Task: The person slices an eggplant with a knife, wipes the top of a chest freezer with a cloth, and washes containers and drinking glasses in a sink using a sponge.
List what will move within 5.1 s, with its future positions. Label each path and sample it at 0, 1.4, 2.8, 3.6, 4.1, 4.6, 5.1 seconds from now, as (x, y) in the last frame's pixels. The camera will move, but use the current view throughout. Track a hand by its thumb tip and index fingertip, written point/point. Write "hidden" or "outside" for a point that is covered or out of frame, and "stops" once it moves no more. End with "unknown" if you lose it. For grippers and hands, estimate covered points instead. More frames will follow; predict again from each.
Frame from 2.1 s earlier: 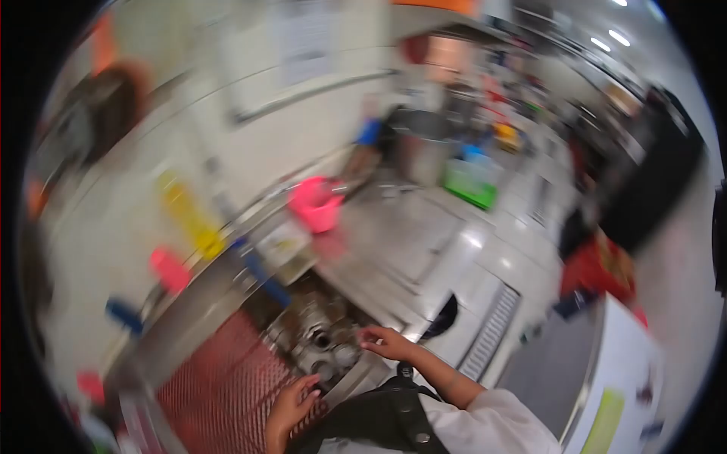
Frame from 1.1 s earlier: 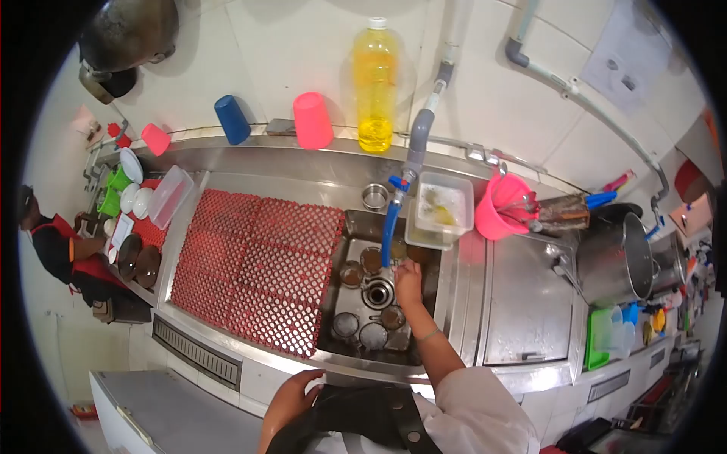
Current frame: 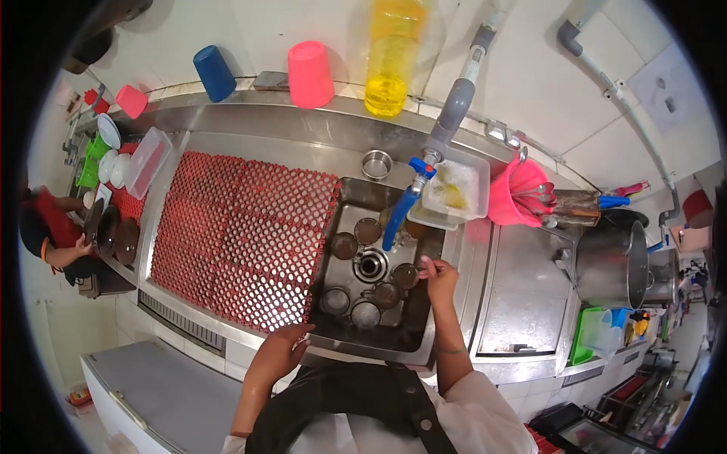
clear glass mug: (335, 301) (335, 301) (335, 301) (335, 301) (336, 300) (346, 290) (357, 278)
metal spoon: (418, 269) (501, 176) hidden hidden hidden hidden hidden
metal spoon: hidden hidden hidden (472, 190) (467, 205) stops
left hand: (308, 344)/(311, 329) (303, 355)/(307, 340) (349, 333)/(342, 326) (349, 336)/(338, 328) (350, 333)/(337, 321) (345, 322)/(342, 313) (359, 310)/(355, 307)
right hand: (424, 259)/(424, 265) (534, 167)/(527, 167) (356, 318)/(359, 316) (496, 217)/(497, 203) (363, 309)/(363, 305) (364, 305)/(364, 302) (384, 295)/(385, 291)

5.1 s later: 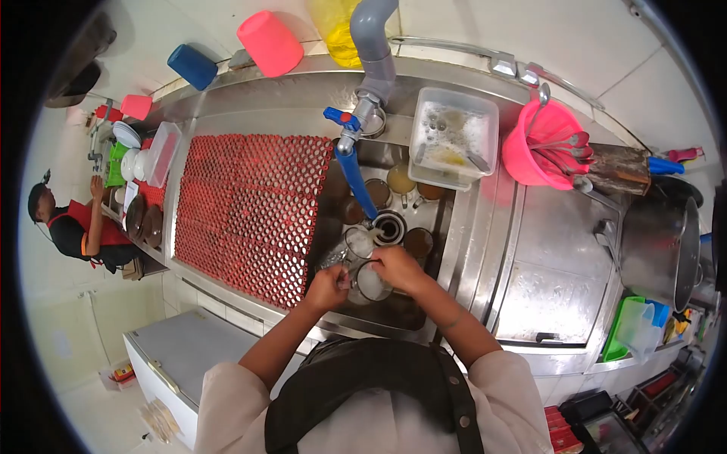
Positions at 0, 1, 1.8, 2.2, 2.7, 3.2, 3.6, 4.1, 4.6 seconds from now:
clear glass mug: (349, 247) (330, 256) (257, 253) (259, 254) (263, 254) (259, 246) (261, 243) (271, 246) (281, 263)
clear glass mug: (370, 283) (354, 293) (300, 300) (301, 300) (303, 303) (299, 292) (300, 292) (310, 291) (324, 310)
yellow sponge: (450, 157) hidden (440, 158) (445, 152) (447, 149) (448, 147) (450, 146) (455, 137) (280, 270)
left hand: (347, 283)/(344, 280) (319, 288)/(316, 286) (246, 290)/(241, 296) (247, 291)/(245, 291) (251, 291)/(249, 291) (250, 281)/(243, 286) (252, 279)/(245, 282) (262, 280)/(259, 281) (286, 299)/(280, 299)
right hand: (374, 268)/(377, 263) (443, 159)/(441, 152) (424, 151)/(423, 156) (437, 154)/(451, 153) (424, 151)/(432, 144) (436, 155)/(438, 148) (440, 150)/(454, 144) (438, 127)/(456, 123) (307, 274)/(288, 263)

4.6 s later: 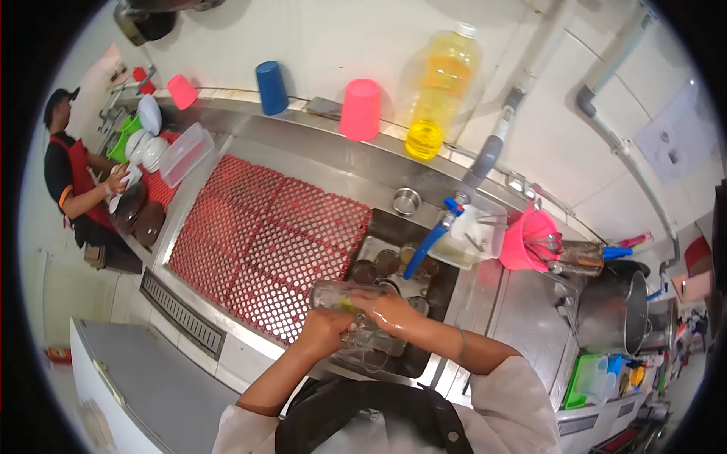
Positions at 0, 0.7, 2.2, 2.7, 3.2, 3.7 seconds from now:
clear glass mug: (343, 300) (344, 299) (333, 283) (347, 282) stops
clear glass mug: (363, 347) (354, 350) (352, 323) (363, 334) (369, 333) (373, 329)
yellow sponge: (350, 304) (336, 304) (463, 245) (454, 257) (444, 269) (433, 281)
left hand: (350, 330)/(347, 329) (350, 334)/(349, 333) (347, 305)/(326, 313) (359, 307)/(354, 306) (364, 315)/(361, 312) (368, 305)/(350, 311)
right hand: (369, 312)/(353, 301) (330, 296)/(323, 292) (452, 243)/(451, 235) (345, 333)/(340, 329) (345, 335)/(340, 331) (433, 268)/(433, 273)

